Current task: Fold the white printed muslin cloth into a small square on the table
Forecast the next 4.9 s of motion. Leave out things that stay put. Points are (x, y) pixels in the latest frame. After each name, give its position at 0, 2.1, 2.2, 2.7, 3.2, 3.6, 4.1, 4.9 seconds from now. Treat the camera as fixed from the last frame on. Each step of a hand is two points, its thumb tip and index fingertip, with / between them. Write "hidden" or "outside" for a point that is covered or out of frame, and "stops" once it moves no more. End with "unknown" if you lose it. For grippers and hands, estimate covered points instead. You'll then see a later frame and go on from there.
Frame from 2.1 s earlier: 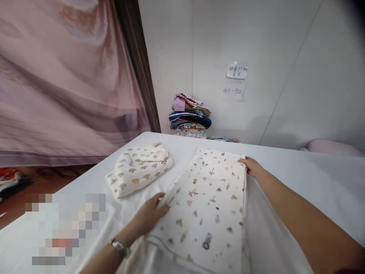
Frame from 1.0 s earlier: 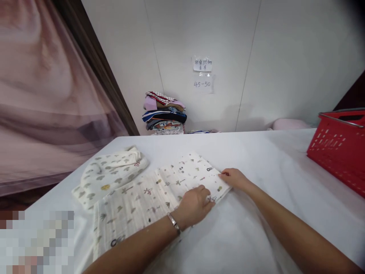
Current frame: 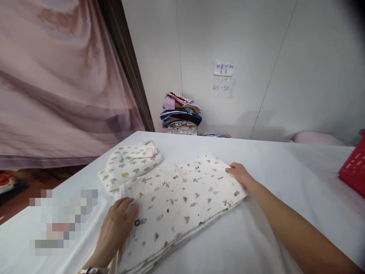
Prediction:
white printed muslin cloth: (180, 202) hidden (241, 198) (245, 195) (245, 198) (245, 199) (246, 198) (248, 197)
left hand: (137, 206)/(134, 201) (187, 212)/(184, 204) (180, 199)/(181, 193) (182, 183)/(183, 183) (182, 183)/(184, 183) (181, 184)/(183, 186) (185, 185)/(187, 187) (183, 183)/(186, 186)

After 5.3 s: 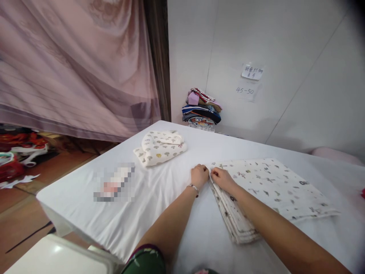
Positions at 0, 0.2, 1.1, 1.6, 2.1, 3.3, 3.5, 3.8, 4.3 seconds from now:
white printed muslin cloth: (268, 193) (264, 192) (261, 191) (264, 192) (265, 191) (265, 190) (256, 191) (249, 191) (249, 190)
left hand: (206, 170)/(207, 173) (202, 168)/(204, 170) (205, 165)/(206, 165) (208, 166)/(208, 169) (212, 177)/(215, 181) (209, 175)/(213, 174) (211, 171)/(206, 166) (215, 169)/(205, 161) (215, 168)/(207, 158)
right hand: (214, 175)/(211, 177) (214, 184)/(210, 182) (233, 210)/(230, 210) (232, 212)/(232, 218) (233, 209)/(235, 218) (238, 220)/(235, 222) (277, 200)/(272, 198) (328, 199)/(331, 197) (310, 195)/(314, 197)

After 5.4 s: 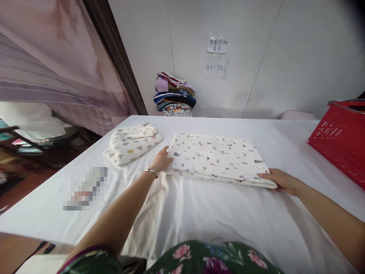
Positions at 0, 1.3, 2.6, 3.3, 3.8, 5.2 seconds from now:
white printed muslin cloth: (216, 157) (213, 158) (212, 161) (208, 163) (209, 163) (211, 159)
left hand: (172, 159)/(169, 148) (200, 178)/(200, 177) (161, 174)/(162, 173) (163, 174)/(163, 175) (160, 175)/(161, 176) (170, 149)/(170, 151)
right hand: (258, 173)/(261, 176) (237, 184)/(233, 181) (185, 177)/(183, 177) (170, 170)/(170, 171) (168, 174)/(171, 178) (170, 172)/(171, 161)

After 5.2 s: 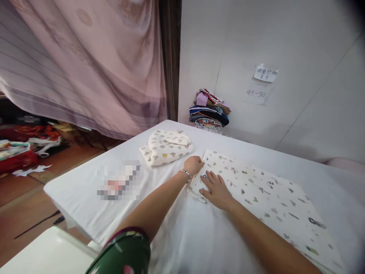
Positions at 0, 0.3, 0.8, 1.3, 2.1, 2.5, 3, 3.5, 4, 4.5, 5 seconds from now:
white printed muslin cloth: (255, 194) (254, 192) (254, 189) (255, 191) (255, 189) (255, 190) (258, 188) (253, 194) (243, 188) (240, 188) (245, 186)
left hand: (204, 163)/(201, 165) (208, 159)/(205, 160) (208, 155)/(205, 156) (208, 152)/(205, 155) (203, 169)/(201, 163) (198, 170)/(199, 170) (218, 180)/(214, 174) (216, 180)/(213, 171) (215, 178)/(212, 168) stops

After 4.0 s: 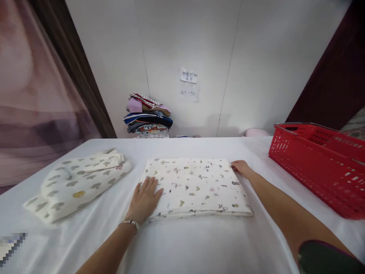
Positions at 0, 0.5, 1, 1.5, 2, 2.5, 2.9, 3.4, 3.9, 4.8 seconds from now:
left hand: (160, 191)/(157, 181) (160, 192)/(157, 181) (161, 191)/(158, 180) (162, 190)/(158, 180) (162, 189)/(158, 180) (162, 190)/(158, 180) (162, 190)/(159, 180) (160, 189)/(158, 181) (236, 223)/(238, 217) (243, 211)/(243, 212)
right hand: (230, 163)/(230, 166) (224, 156)/(225, 158) (231, 167)/(230, 169) (252, 200)/(254, 206) (246, 198)/(252, 204) (246, 198)/(252, 204) (244, 201)/(252, 207) (245, 203)/(255, 207) (244, 206)/(254, 211) (229, 162)/(232, 167)

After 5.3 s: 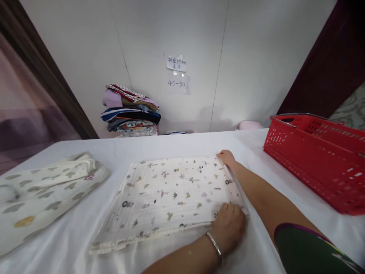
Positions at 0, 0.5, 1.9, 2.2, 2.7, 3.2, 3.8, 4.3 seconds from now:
white printed muslin cloth: (174, 195) (175, 192) (184, 199) (183, 203) (181, 203) (180, 206) stops
left hand: (241, 220)/(239, 221) (247, 226)/(242, 222) (105, 259)/(115, 235) (89, 265)/(103, 233) (98, 249)/(109, 240) (99, 250)/(103, 249) (99, 251)/(104, 236) (101, 250)/(103, 234)
right hand: (217, 155)/(219, 157) (208, 177)/(208, 166) (175, 234)/(171, 224) (145, 251)/(139, 242) (122, 246)/(120, 242) (121, 240)/(121, 235) (121, 242)/(120, 238) (120, 235)/(121, 230)

